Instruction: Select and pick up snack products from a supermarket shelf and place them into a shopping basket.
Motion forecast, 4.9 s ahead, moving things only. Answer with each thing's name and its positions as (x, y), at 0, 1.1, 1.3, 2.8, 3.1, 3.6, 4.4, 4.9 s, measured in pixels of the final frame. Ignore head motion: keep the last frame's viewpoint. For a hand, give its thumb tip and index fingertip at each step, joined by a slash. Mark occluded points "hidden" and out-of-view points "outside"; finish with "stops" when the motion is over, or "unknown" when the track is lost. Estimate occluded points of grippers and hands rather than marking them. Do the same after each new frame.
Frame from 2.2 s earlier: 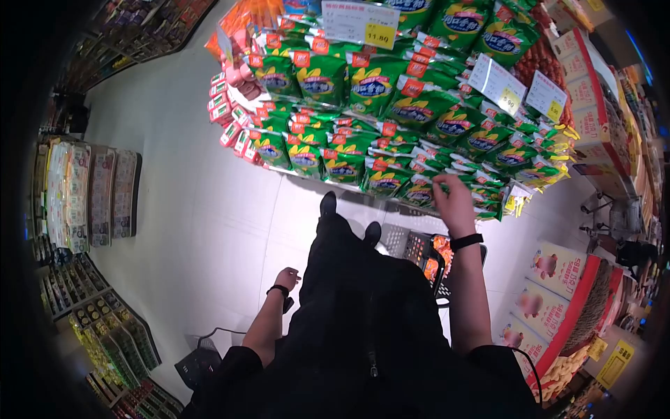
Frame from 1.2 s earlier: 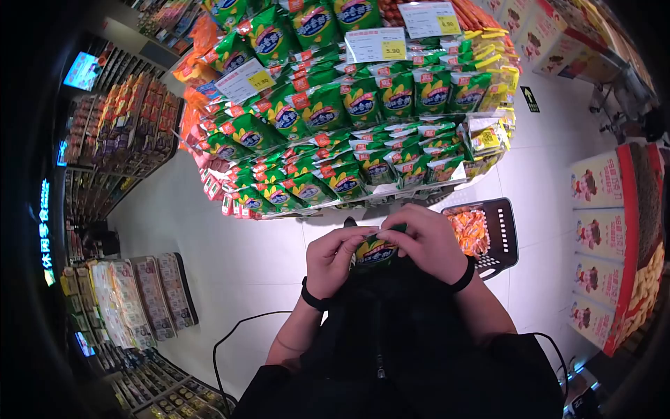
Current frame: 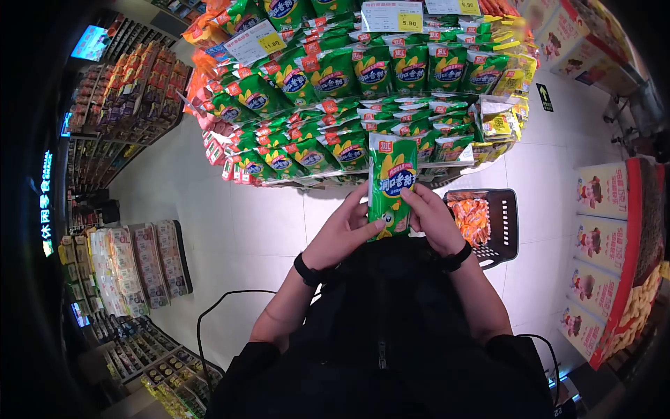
green corn sausage pack: (393, 186) (384, 196) (381, 207) (381, 151) stops
green corn sausage pack: (423, 147) (423, 147) (423, 147) (423, 147) (423, 147) (419, 146) (388, 218) (393, 210)
left hand: (383, 224)/(378, 182) (381, 221)/(378, 195) (375, 222)/(377, 204) (344, 215)/(346, 206) (352, 213)/(353, 206) (358, 212)/(360, 206) (373, 201)/(379, 196) (366, 167)/(386, 169)
right hand: (405, 189)/(397, 196) (381, 211)/(385, 195) (382, 220)/(383, 203) (394, 147)/(394, 135) (392, 147)/(387, 131) (427, 144)/(422, 134) (408, 199)/(413, 185) (427, 188)/(419, 190)

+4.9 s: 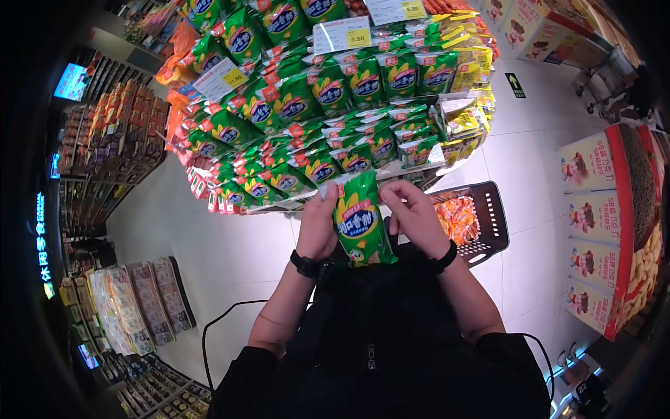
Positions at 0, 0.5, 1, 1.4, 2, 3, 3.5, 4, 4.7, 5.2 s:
green corn sausage pack: (361, 220) (348, 216) (348, 220) (367, 223) (383, 155) stops
black wheeled shopping basket with orange snacks: (466, 222) (466, 222) (466, 222) (466, 222) (466, 222) (466, 222) (469, 223) (464, 222) (460, 223) (478, 195)
left hand: (327, 183)/(348, 182) (317, 184)/(335, 179) (320, 191)/(336, 185) (356, 222)/(362, 212) (325, 239)/(329, 228) (310, 294)/(311, 293) (318, 269)/(317, 267) (315, 285)/(317, 287) (331, 324)/(334, 325) (329, 269)/(332, 268)
right hand: (386, 193)/(380, 197) (360, 225)/(361, 233) (360, 226)/(364, 239) (371, 229)/(374, 213) (390, 156)/(391, 140) (398, 203)/(396, 195) (430, 224)/(425, 214) (425, 229)/(426, 212) (432, 225)/(438, 215) (419, 156)/(420, 146)

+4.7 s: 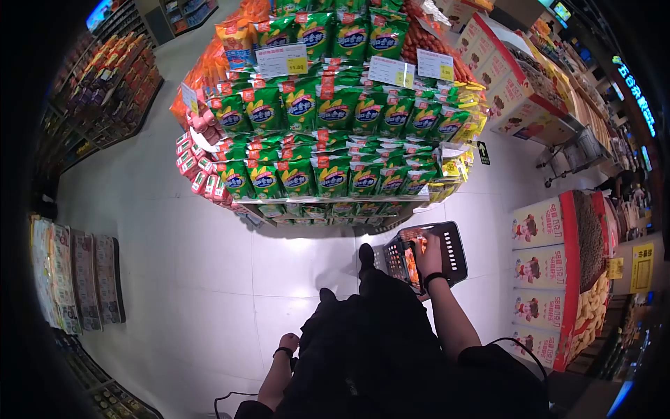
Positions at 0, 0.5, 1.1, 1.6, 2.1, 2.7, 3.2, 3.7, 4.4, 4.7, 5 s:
green corn sausage pack: (419, 183) (417, 181) (419, 189) (393, 167) (403, 187) (425, 185) (427, 181) (413, 188) (420, 180) stops
black wheeled shopping basket with orange snacks: (427, 257) (455, 228) stops
left hand: (295, 338)/(298, 340) (309, 277)/(311, 278) (426, 189)/(423, 172) (378, 133)/(386, 133) (401, 160)/(396, 154) (429, 167)/(425, 165) (416, 176)/(416, 174) (400, 193)/(398, 190) (405, 204)/(404, 201) stops
right hand: (419, 244)/(425, 236) (423, 183)/(425, 176) (437, 172)/(434, 170) (409, 174)/(404, 175) (418, 196)/(422, 195) (428, 194)/(427, 183) (437, 190)/(433, 173) (418, 195)/(423, 191) (447, 180)/(447, 181) (444, 170)/(446, 173) (452, 169)/(453, 171)

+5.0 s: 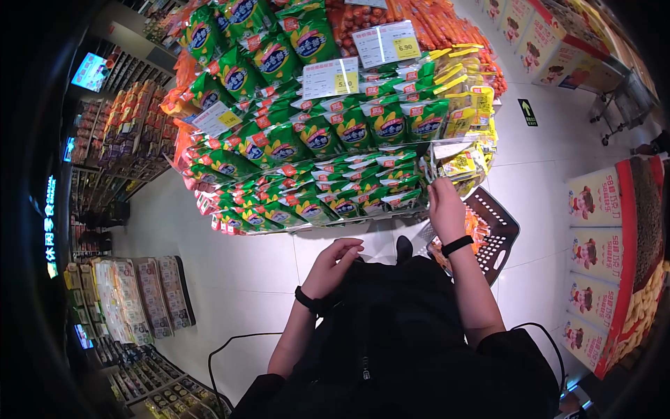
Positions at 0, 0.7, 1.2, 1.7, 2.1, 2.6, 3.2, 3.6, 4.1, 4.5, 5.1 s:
green corn sausage pack: (428, 172) (393, 229) (382, 239) (395, 235) (444, 185) (428, 171) (425, 162) (428, 158) (426, 162) (427, 162) (423, 166)
left hand: (356, 252)/(361, 245) (386, 257)/(375, 211) (377, 260)/(375, 240) (382, 265)/(382, 245) (376, 257)/(380, 240) (366, 255)/(372, 238) (367, 253)/(373, 240) (371, 253)/(375, 240) (367, 254)/(371, 241) stops
right hand: (433, 189)/(436, 190) (430, 221)/(428, 224) (389, 216)/(383, 213) (398, 230)/(395, 224) (443, 192)/(451, 192) (426, 180)/(435, 174) (413, 173)/(427, 165) (425, 163)/(436, 149) (431, 147)/(434, 152) (432, 149)/(439, 153) (424, 180)/(430, 159)

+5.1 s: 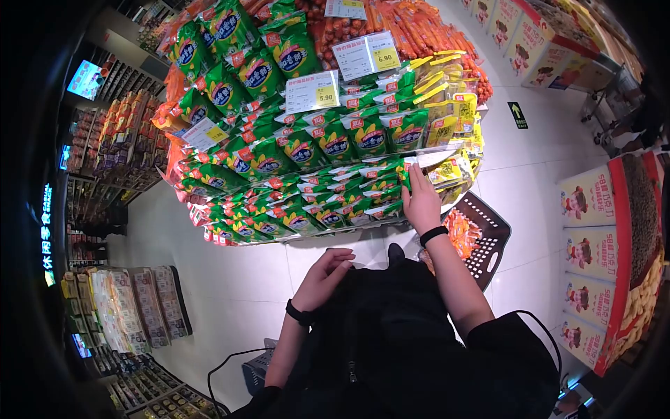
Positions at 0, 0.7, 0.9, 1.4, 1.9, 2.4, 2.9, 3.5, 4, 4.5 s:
black wheeled shopping basket with orange snacks: (469, 236) (469, 236) (469, 236) (469, 236) (469, 236) (469, 236) (467, 244) (462, 252) (450, 267) (442, 265)
left hand: (347, 266)/(352, 253) (357, 271)/(361, 259) (358, 272)/(363, 260) (353, 279)/(357, 266) (348, 280)/(350, 267) (362, 275)/(365, 262) (304, 325)/(304, 323) (338, 326)/(339, 324) (366, 383)/(368, 384) (376, 371)/(378, 370)
right hand: (407, 189)/(413, 168) (407, 188)/(409, 160) (409, 182)/(409, 159) (418, 185)/(410, 164) (406, 197)/(418, 183) (408, 190)/(417, 178) (451, 292)/(450, 305) (449, 292)/(448, 301) (449, 289)/(447, 300) (451, 272)/(450, 284)

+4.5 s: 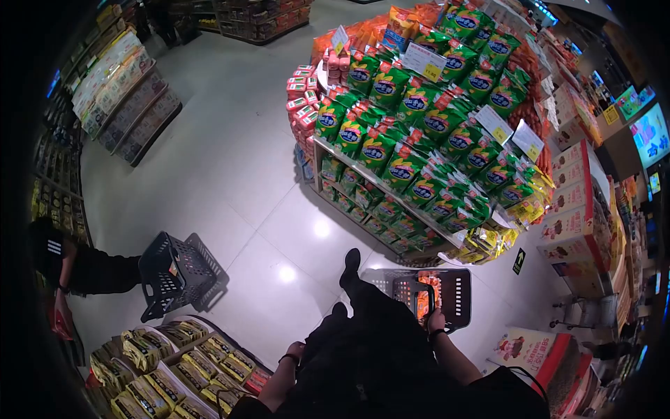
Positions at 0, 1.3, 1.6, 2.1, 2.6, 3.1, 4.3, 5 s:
large green corn sausage pack: (415, 103) (431, 106) (413, 71) (384, 100) (369, 98) (418, 103) (434, 113) (440, 116)
black wheeled shopping basket with orange snacks: (429, 297) (434, 282) stops
left hand: (306, 344)/(305, 345) (308, 130)/(309, 134) (343, 82)/(354, 75) (368, 87)/(377, 100) (370, 68)/(375, 80) (351, 67)/(356, 77) (331, 101)/(338, 106) (379, 132)/(384, 139)
right hand: (437, 306)/(427, 315) (443, 99)/(442, 99) (428, 69)/(426, 64) (424, 82)/(431, 88) (371, 91)/(376, 95) (416, 96)/(423, 99) (430, 110)/(439, 107) (460, 244)/(462, 244)

